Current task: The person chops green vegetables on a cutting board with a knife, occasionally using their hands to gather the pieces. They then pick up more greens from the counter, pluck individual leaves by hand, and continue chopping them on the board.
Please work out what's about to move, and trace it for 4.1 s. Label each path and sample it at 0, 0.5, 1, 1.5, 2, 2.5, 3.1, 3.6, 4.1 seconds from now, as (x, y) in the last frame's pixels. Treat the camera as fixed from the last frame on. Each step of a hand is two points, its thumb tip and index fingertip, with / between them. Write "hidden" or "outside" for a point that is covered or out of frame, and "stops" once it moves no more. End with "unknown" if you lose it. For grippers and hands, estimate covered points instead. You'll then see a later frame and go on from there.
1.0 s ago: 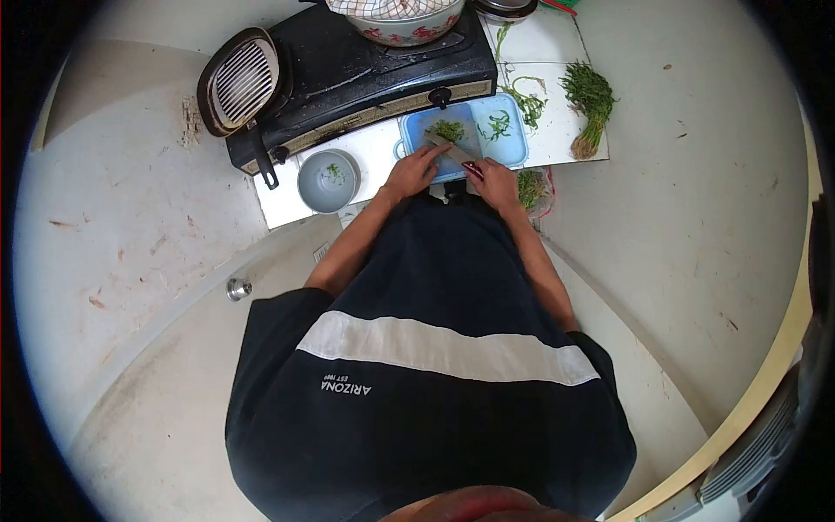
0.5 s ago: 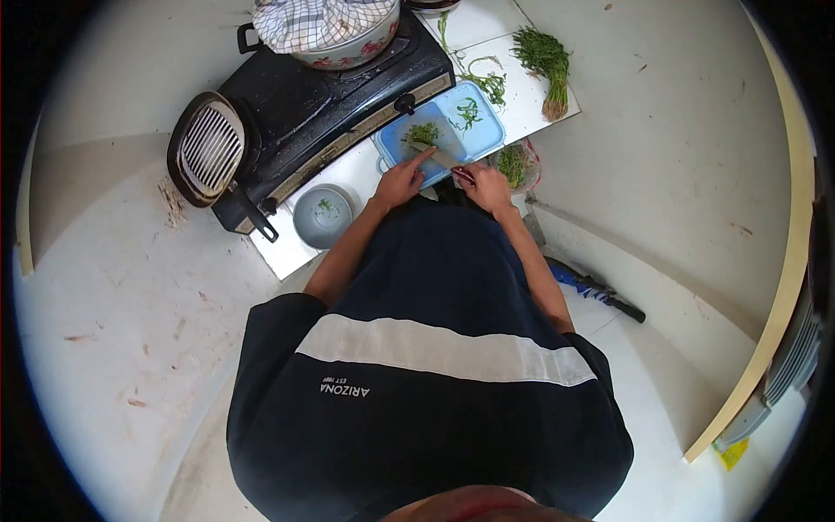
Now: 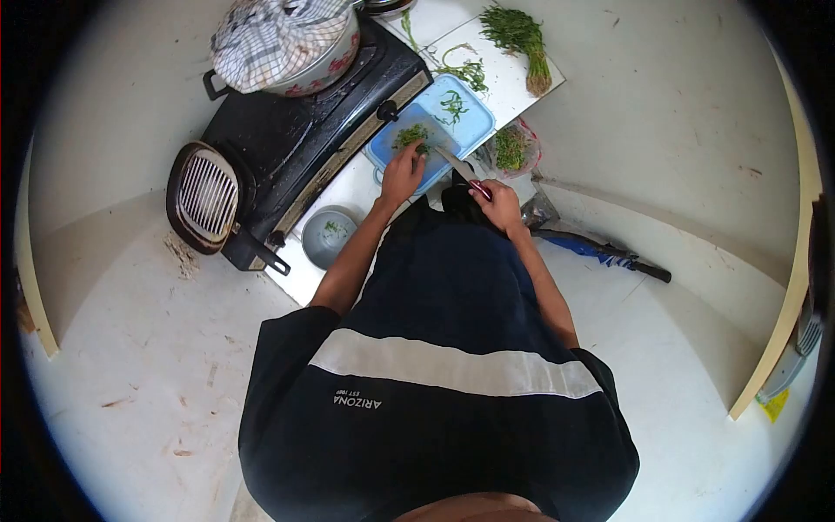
red-handled kitchen knife: (462, 170) (506, 159) (506, 153) (502, 146) (503, 100) (445, 96) (441, 90) (442, 117) (443, 148)
small green vegetable stem: hidden hidden (451, 104) (442, 110) (457, 108) (443, 129) (436, 132) (430, 162) (407, 170)
left hand: (422, 159)/(421, 140) (442, 112)/(443, 104) (446, 110)/(446, 107) (445, 111)/(445, 109) (458, 121)/(455, 106) (441, 136)/(435, 121) (435, 139)/(433, 132) (427, 166)/(427, 163) (407, 175)/(405, 170)
right hand: (472, 192)/(479, 186) (510, 181)/(515, 179) (509, 177)/(516, 177) (508, 167)/(514, 167) (491, 121)/(496, 118) (454, 133)/(461, 126) (444, 132)/(455, 126) (452, 144)/(461, 145) (460, 162)/(468, 159)

